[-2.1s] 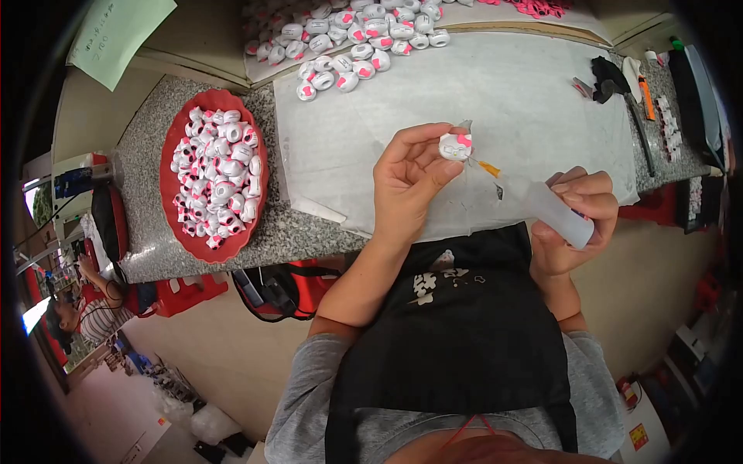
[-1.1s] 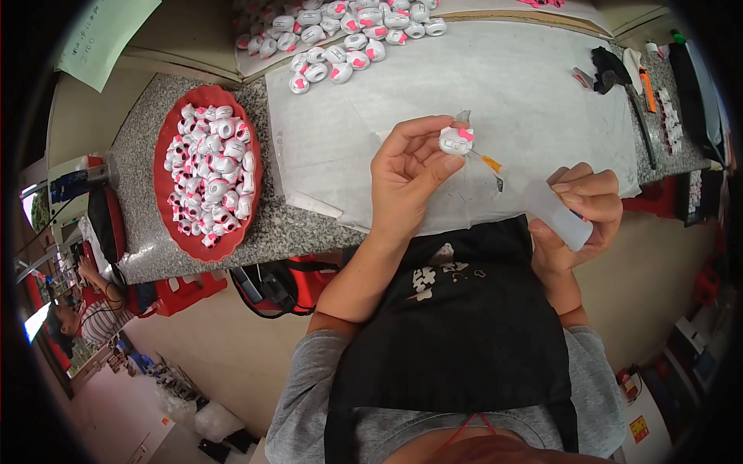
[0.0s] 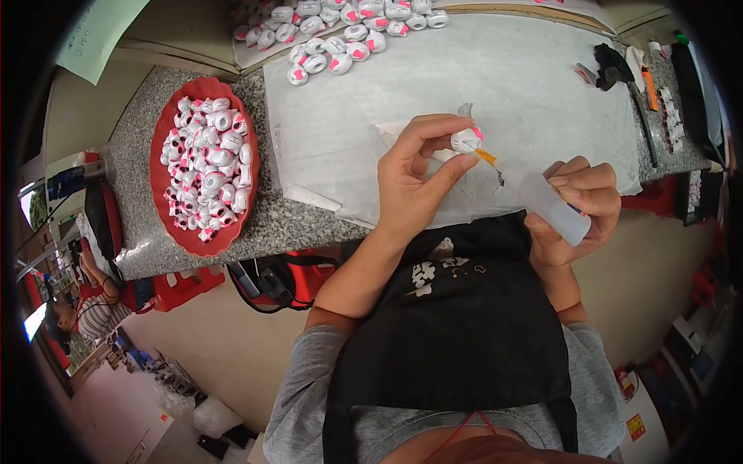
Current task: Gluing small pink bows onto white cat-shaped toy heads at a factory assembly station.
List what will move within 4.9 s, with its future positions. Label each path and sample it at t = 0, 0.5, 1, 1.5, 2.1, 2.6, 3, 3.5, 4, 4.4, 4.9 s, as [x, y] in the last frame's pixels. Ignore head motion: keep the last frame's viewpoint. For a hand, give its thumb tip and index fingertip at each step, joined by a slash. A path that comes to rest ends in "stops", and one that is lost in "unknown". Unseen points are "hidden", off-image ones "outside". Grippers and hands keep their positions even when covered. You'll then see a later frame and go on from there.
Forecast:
glue bottle with orange needle tip: [553, 208] [564, 187] outside outside [576, 85] [537, 153] [536, 149] [522, 155] stops
white cat toy head: [467, 140] [451, 130] [428, 115] [428, 113] [433, 119] [460, 131] [472, 139] [475, 147] stops
tiny pink toy sunglasses: hidden hidden hidden hidden [519, 70] [475, 151] [475, 147] [478, 159] [482, 160] [477, 149] hidden
left hand: [473, 162]/[467, 122] [463, 154]/[455, 115] [437, 134]/[413, 94] [436, 131]/[414, 93] [441, 138]/[419, 99] [458, 148]/[452, 116] [468, 157]/[465, 122] [467, 161]/[470, 129] [471, 162]/[475, 132] [469, 155]/[470, 124] [471, 158]/[469, 127]
right hand: [514, 221]/[568, 195] [540, 204]/[584, 183] outside [506, 2]/outside [525, 73]/[521, 61] [491, 156]/[497, 145] [491, 149]/[495, 145] [476, 169]/[475, 127] [483, 166]/[482, 136] [484, 157]/[477, 126] [486, 162]/[479, 130]

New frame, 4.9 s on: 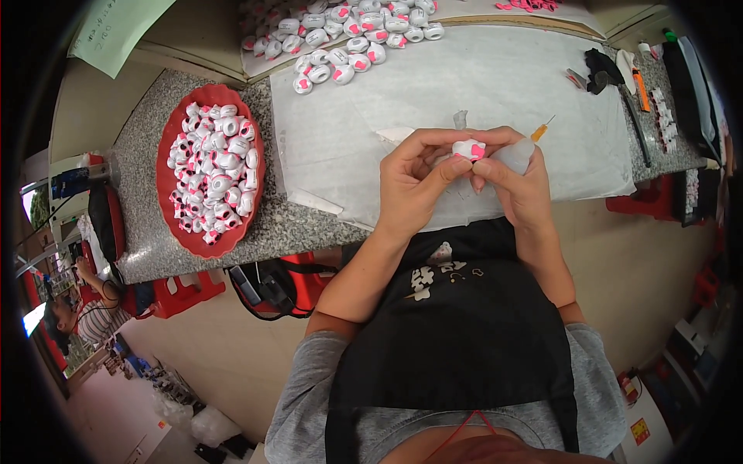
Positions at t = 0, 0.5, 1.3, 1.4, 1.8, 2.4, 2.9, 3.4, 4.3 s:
glue bottle with orange needle tip: [515, 155] [521, 164] [519, 155] [527, 149] [576, 148] [542, 206] [535, 208] [541, 206] [532, 206]
white cat toy head: [342, 74] [342, 74] [342, 72] [362, 82] [452, 133] [449, 132] [451, 132] [454, 133] [459, 139]
left hand: [464, 162]/[461, 132] [450, 160]/[447, 133] [345, 88]/[347, 67] [370, 98]/[369, 80] [453, 143]/[448, 118] [448, 148]/[436, 110] unknown
right hand: [479, 165]/[471, 135] [484, 170]/[476, 128] [517, 168]/[508, 137] [529, 158]/[518, 124] [576, 157]/[582, 133] [507, 218]/[552, 194] [500, 220]/[547, 197] [509, 212]/[553, 194] [501, 215]/[544, 195]

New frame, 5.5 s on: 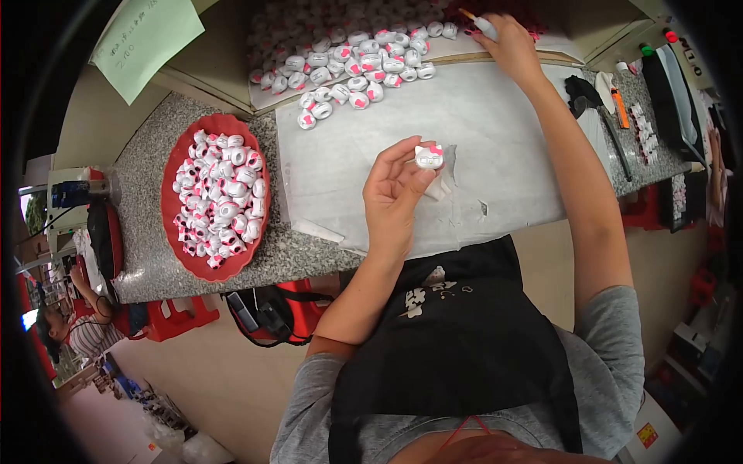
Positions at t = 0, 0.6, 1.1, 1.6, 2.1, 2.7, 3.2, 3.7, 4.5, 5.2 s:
glue bottle with orange needle tip: [485, 28] [521, 162] [508, 174] [489, 179] [498, 177] [493, 170] [489, 179] [489, 180] [552, 179] [520, 222]
white cat toy head: [428, 157] [438, 163] [450, 169] [451, 176] [456, 175] [452, 168] [449, 180] hidden hidden hidden
white cat toy head: [306, 119] [306, 119] [306, 119] [306, 119] [306, 119] [306, 119] [306, 119] [306, 119] [433, 160] [435, 166]
tiny pink toy sunglasses: hidden [473, 166] [455, 177] [451, 185] [458, 185] [453, 176] hidden hidden hidden hidden
left hand: [431, 171]/[416, 139] [440, 178]/[429, 147] [448, 186]/[444, 156] [445, 189]/[443, 162] [449, 187]/[450, 164] [449, 181]/[448, 158] [450, 191]/[448, 168] [246, 176]/[218, 165] [444, 178]/[433, 136] [442, 184]/[424, 149]
right hand: [479, 30]/[486, 13] [485, 168]/[487, 163] [470, 178]/[473, 173] [455, 194]/[452, 159] [461, 191]/[459, 163] [462, 181]/[457, 159] [462, 189]/[456, 169] [475, 191]/[469, 149] [548, 195]/[556, 165] [488, 239]/[531, 207]

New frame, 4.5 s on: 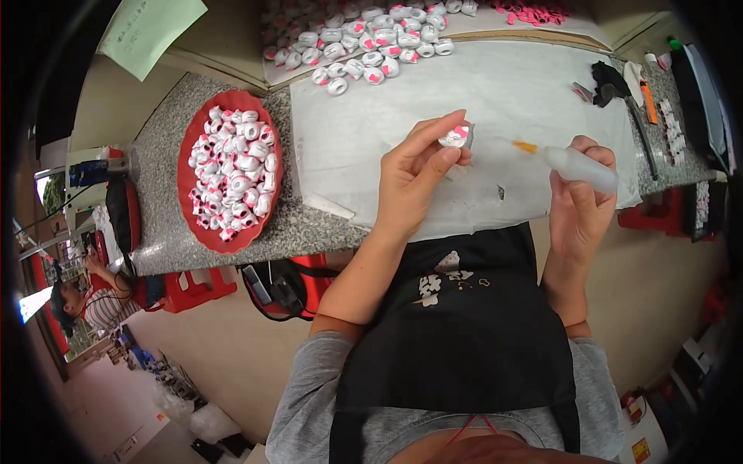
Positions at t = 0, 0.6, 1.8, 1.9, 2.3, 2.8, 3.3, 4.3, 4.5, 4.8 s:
glue bottle with orange needle tip: [578, 168] [540, 210] [539, 215] [542, 216] [535, 214] [570, 139] [534, 38] [523, 156] [518, 159] [513, 163]
white cat toy head: [454, 137] [455, 144] [461, 148] [462, 148] [462, 152] [442, 141] [446, 136] [465, 150] [464, 151] [472, 159]
left hand: [464, 157]/[455, 112] [461, 163]/[445, 125] [463, 166]/[450, 129] [465, 167]/[451, 130] [471, 170]/[460, 136] [452, 159]/[434, 124] [452, 152]/[434, 119] [467, 165]/[459, 135] [464, 168]/[460, 137] [463, 173]/[463, 145]
right hand: [572, 185]/[583, 154] [504, 225]/[553, 195] [507, 225]/[551, 205] [508, 225]/[551, 205] [504, 222]/[546, 200] [554, 138]/[572, 116] [528, 40]/[528, 24] [486, 159]/[490, 156] [480, 163]/[490, 152] [476, 176]/[475, 143]

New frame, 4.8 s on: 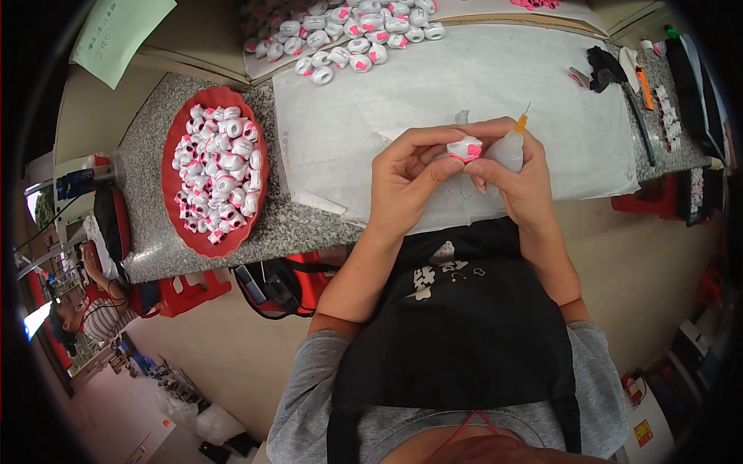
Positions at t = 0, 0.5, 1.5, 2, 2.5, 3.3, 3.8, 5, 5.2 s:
glue bottle with orange needle tip: [507, 151] [511, 157] [478, 154] [477, 154] [529, 136] [508, 153] [489, 154] [483, 152] [458, 174]
white cat toy head: [464, 148] [470, 155] [397, 116] [401, 120] [421, 133] [460, 151] [433, 146] [412, 139] [413, 139]
tiny pink toy sunglasses: [463, 158] [471, 165] [406, 120] [417, 130] [427, 141] [433, 150] [437, 155] [418, 146] [413, 149]
small white tissue: [391, 135] [391, 135] [432, 150] [413, 124] [480, 126] [465, 108] [465, 108] [438, 131] [420, 135]
left hand: [455, 164]/[454, 134] [460, 168]/[461, 141] [394, 131]/[388, 106] [401, 136]/[389, 113] [415, 147]/[407, 121] [451, 167]/[444, 138] [435, 160]/[427, 128] [423, 155]/[400, 130] [423, 156]/[404, 131]
right hand: [469, 166]/[467, 131] [473, 168]/[471, 140] [466, 151]/[460, 133] [443, 140]/[438, 125] [493, 131]/[497, 119] [466, 163]/[460, 136] [450, 160]/[443, 133] [450, 145]/[449, 136] [444, 151]/[437, 141]

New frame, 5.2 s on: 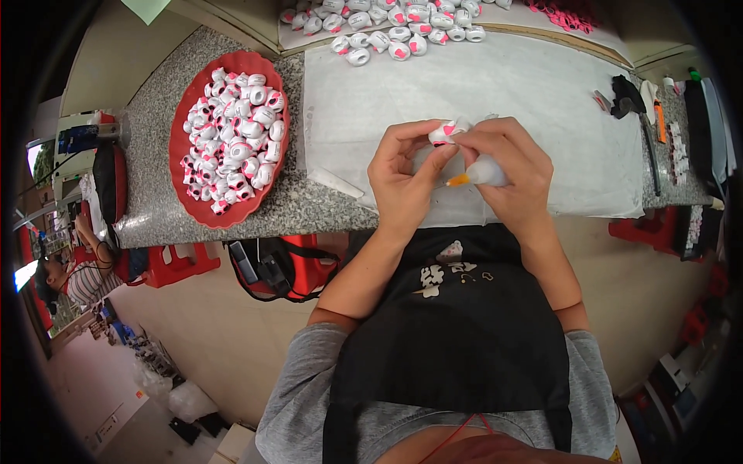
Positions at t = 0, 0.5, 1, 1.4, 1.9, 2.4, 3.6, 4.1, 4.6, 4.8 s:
glue bottle with orange needle tip: [485, 173] [550, 146] [540, 136] [546, 146] [606, 174] [565, 208] [559, 214] [555, 215] [587, 162] [578, 73]
white cat toy head: [358, 56] [358, 56] [358, 56] [363, 59] [476, 122] [469, 129] [475, 133] [477, 140] [453, 120] [445, 118]
small white tissue: [462, 128] [503, 127] [482, 156] stops
left hand: [452, 151]/[436, 124] [444, 143]/[432, 116] [264, 104]/[245, 89] [377, 70]/[370, 46] [471, 135]/[460, 101] [468, 149]/[457, 108] [473, 154]/[463, 113] [479, 163]/[469, 122] [454, 144]/[440, 105] [445, 140]/[430, 102]
right hand: [474, 149]/[471, 138] [522, 133]/[524, 130] [506, 131]/[518, 104] [536, 156]/[549, 123] [600, 184]/[610, 156] [529, 229]/[583, 197] [523, 224]/[572, 201] [520, 225]/[570, 200] [564, 168]/[600, 151] [564, 74]/[573, 63]

